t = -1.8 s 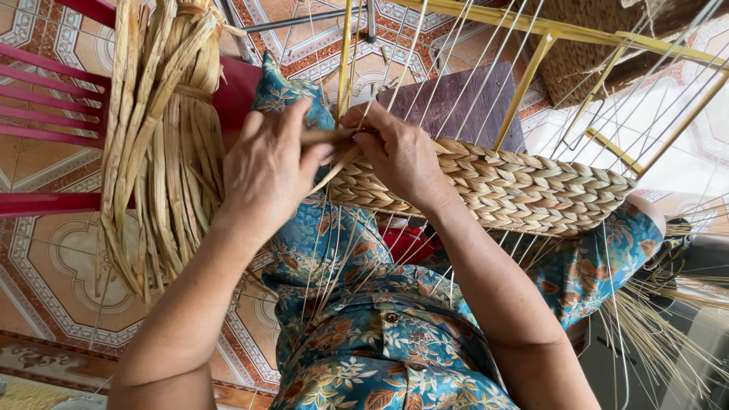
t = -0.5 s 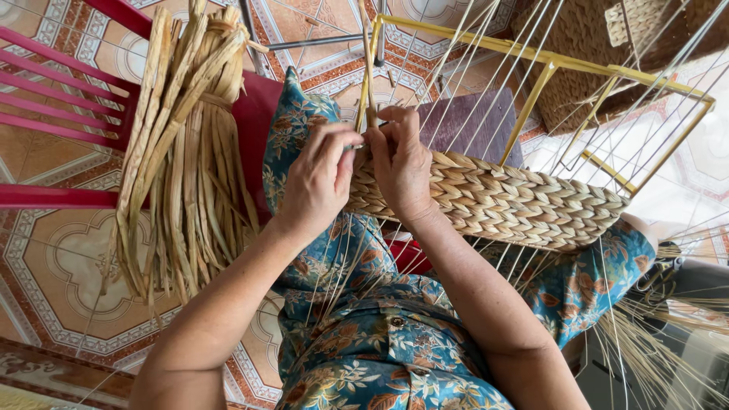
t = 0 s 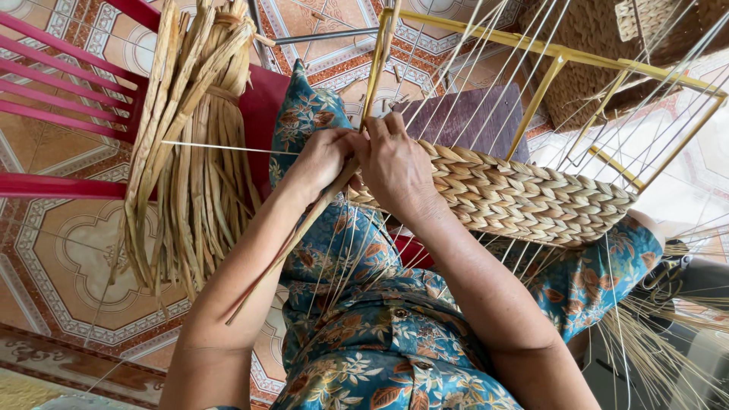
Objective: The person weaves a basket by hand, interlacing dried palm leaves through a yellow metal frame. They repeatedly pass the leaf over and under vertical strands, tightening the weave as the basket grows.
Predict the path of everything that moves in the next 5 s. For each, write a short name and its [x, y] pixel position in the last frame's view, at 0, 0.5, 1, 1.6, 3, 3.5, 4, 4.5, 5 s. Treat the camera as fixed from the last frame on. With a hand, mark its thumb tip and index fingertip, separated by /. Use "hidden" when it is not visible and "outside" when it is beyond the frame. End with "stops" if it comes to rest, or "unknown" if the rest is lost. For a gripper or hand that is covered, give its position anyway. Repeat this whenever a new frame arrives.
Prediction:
short dried palm leaf strip: [290, 245] [269, 228] [270, 221] [241, 184] [220, 65] [268, 98] [279, 85] [277, 96] [455, 175]
thin dried palm leaf strip: [390, 40] [409, 28] [493, 98] hidden hidden hidden [562, 97] [460, 129] [367, 158]
left hand: [354, 134]/[370, 146] [365, 115]/[377, 125] [331, 119]/[336, 125] [322, 111]/[317, 110] [345, 123]/[333, 118] [368, 129]/[369, 133] [366, 130]/[360, 116] [355, 124]/[358, 111] [360, 128]/[379, 118]
right hand: [355, 135]/[371, 130] [354, 136]/[370, 143] [373, 130]/[372, 128] [357, 105]/[362, 113] [329, 111]/[337, 110] [359, 97]/[370, 106] [399, 113]/[367, 111] [387, 102]/[404, 111] [385, 199]/[371, 173]

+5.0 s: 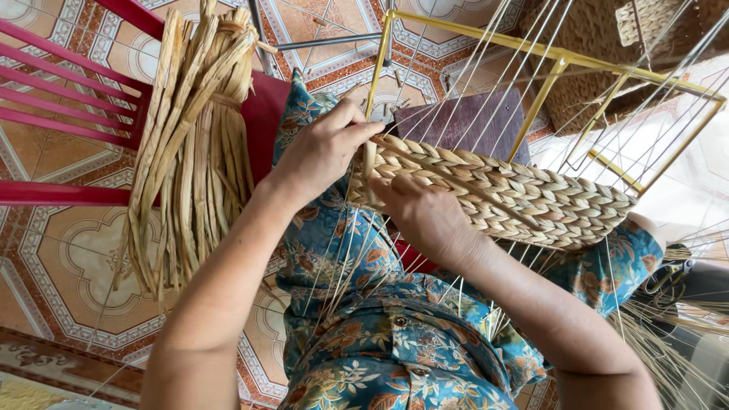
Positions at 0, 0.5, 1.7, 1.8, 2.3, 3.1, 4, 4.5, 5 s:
short dried palm leaf strip: [456, 182] [462, 181] [416, 182] [415, 137] [405, 144] [438, 151] [429, 143] [432, 146] [423, 146]
thin dried palm leaf strip: [369, 165] [446, 190] [410, 221] [407, 220] [415, 215] [369, 176] [415, 200] stops
long dried palm leaf strip: hidden hidden hidden hidden hidden hidden [198, 94] [186, 106] [373, 236]
left hand: [362, 136]/[380, 126] [373, 135]/[384, 129] [383, 117]/[387, 121] [390, 125]/[395, 126] [389, 109]/[389, 115] [383, 124]/[387, 125] [351, 93]/[351, 82] [199, 72]/[190, 73] [354, 255]/[375, 261]
right hand: [386, 206]/[373, 180] [407, 118]/[404, 116] [391, 137]/[392, 123] [405, 138]/[414, 123] [406, 170]/[409, 153] [437, 159]/[450, 140] [450, 151]/[457, 147] [464, 161]/[457, 157] [444, 165]/[439, 157]

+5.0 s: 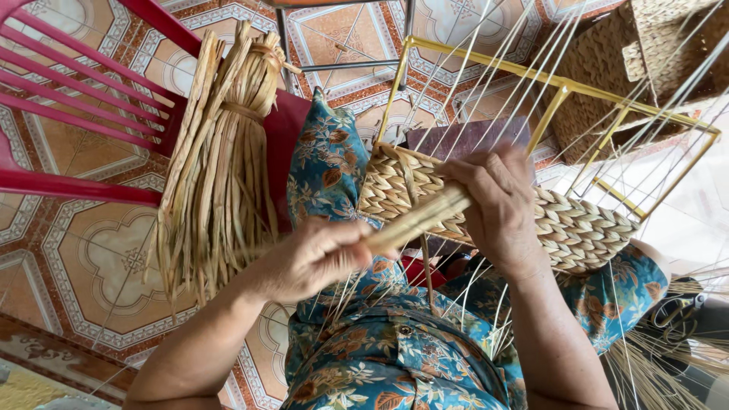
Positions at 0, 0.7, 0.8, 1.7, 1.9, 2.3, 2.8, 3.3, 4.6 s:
short dried palm leaf strip: [433, 163] [491, 188] [491, 188] [491, 188] [491, 188] [491, 188] hidden hidden hidden
thin dried palm leaf strip: [419, 222] [419, 222] [419, 222] [419, 222] [419, 222] [419, 222] [420, 211] [404, 213] [484, 158]
long dried palm leaf strip: [382, 239] [375, 255] [372, 251] [561, 296] [614, 322] [551, 215] [552, 216] [547, 229] [471, 243]
left hand: [363, 257]/[382, 265] [449, 278]/[439, 271] [451, 272]/[443, 270] [447, 319]/[456, 310] [370, 199]/[379, 189] [403, 145]/[399, 133] [395, 150]/[392, 144] [386, 162]/[387, 159] [419, 150]/[424, 150]
right hand: [451, 179]/[446, 171] [442, 296]/[455, 306] [444, 283]/[461, 301] [728, 229]/[713, 221] [654, 279]/[669, 280] [526, 212]/[550, 180] [424, 155]/[423, 149] [399, 150]/[405, 145] [456, 167]/[474, 152]

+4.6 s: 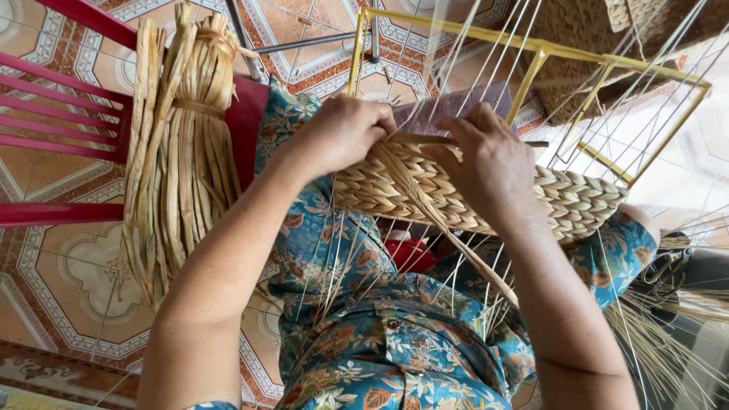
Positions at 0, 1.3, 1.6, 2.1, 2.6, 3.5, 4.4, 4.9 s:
thin dried palm leaf strip: [456, 140] [435, 209] [430, 205] [427, 212] [435, 208] [453, 101] [479, 138] [464, 158]
long dried palm leaf strip: [450, 233] [520, 192] [572, 166] [514, 164] [551, 173] [558, 194] [575, 204] [568, 180]
left hand: [388, 136]/[394, 135] [395, 129]/[398, 120] [399, 126]/[399, 126] [409, 143]/[414, 139] [401, 118]/[398, 108] [420, 127]/[416, 124] [416, 116]/[408, 112] [450, 142]/[448, 144]
right hand: [429, 151]/[446, 133] [425, 118]/[419, 99] [486, 125]/[464, 133] [485, 180]/[498, 155] [471, 174]/[497, 155] [441, 122]/[440, 120] [472, 169]/[481, 155] [496, 157]/[498, 156]

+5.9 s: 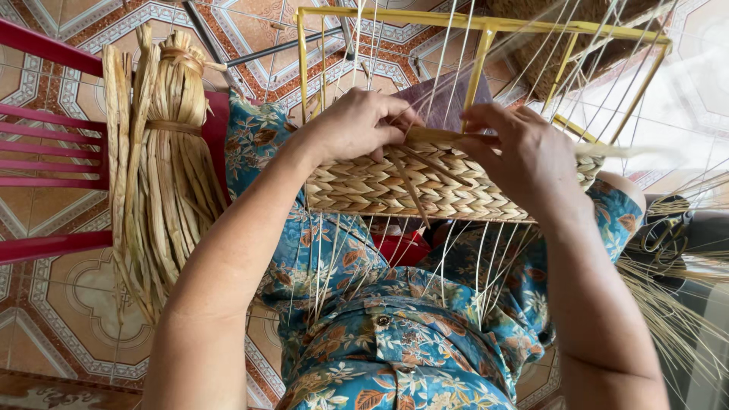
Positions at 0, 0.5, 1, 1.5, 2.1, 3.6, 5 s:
thin dried palm leaf strip: [408, 184] [409, 185] [452, 134] [435, 144] [437, 101] hidden hidden
long dried palm leaf strip: [513, 143] [582, 185] [577, 181] [561, 168] [544, 217] [481, 193] [531, 217]
long pale dried palm leaf strip: hidden hidden hidden hidden [143, 115] [107, 156] hidden
left hand: [409, 135]/[417, 130] [392, 101]/[392, 97] [425, 145]/[429, 138] [422, 142]/[427, 138] [418, 125]/[415, 121] [116, 78]/[115, 70] [433, 132]/[430, 122]
right hand: [460, 139]/[467, 121] [464, 161]/[493, 140] [474, 138]/[480, 124] [443, 150]/[442, 136] [453, 115]/[448, 114] [540, 184]/[537, 175] unknown

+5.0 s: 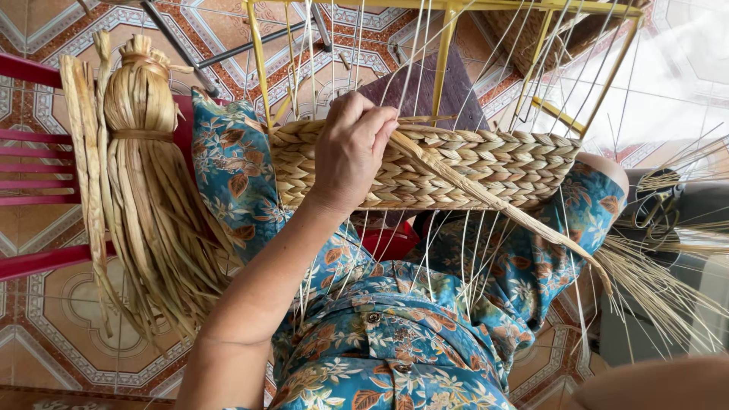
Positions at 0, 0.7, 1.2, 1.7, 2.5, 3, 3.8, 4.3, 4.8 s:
long dried palm leaf strip: [501, 205] [556, 249] [530, 236] outside [626, 209] [598, 160] [601, 183] [568, 240] [588, 246]
long pale dried palm leaf strip: hidden [583, 153] [587, 159] [662, 208] [590, 243] [598, 237] [564, 95] [500, 2] outside
left hand: [397, 123]/[391, 113] [387, 149]/[385, 141] [396, 112]/[388, 106] [405, 105]/[406, 108] [414, 122]/[428, 119] [389, 98]/[392, 94] [426, 118]/[421, 117] [423, 98]/[417, 107] [433, 99]/[427, 105]

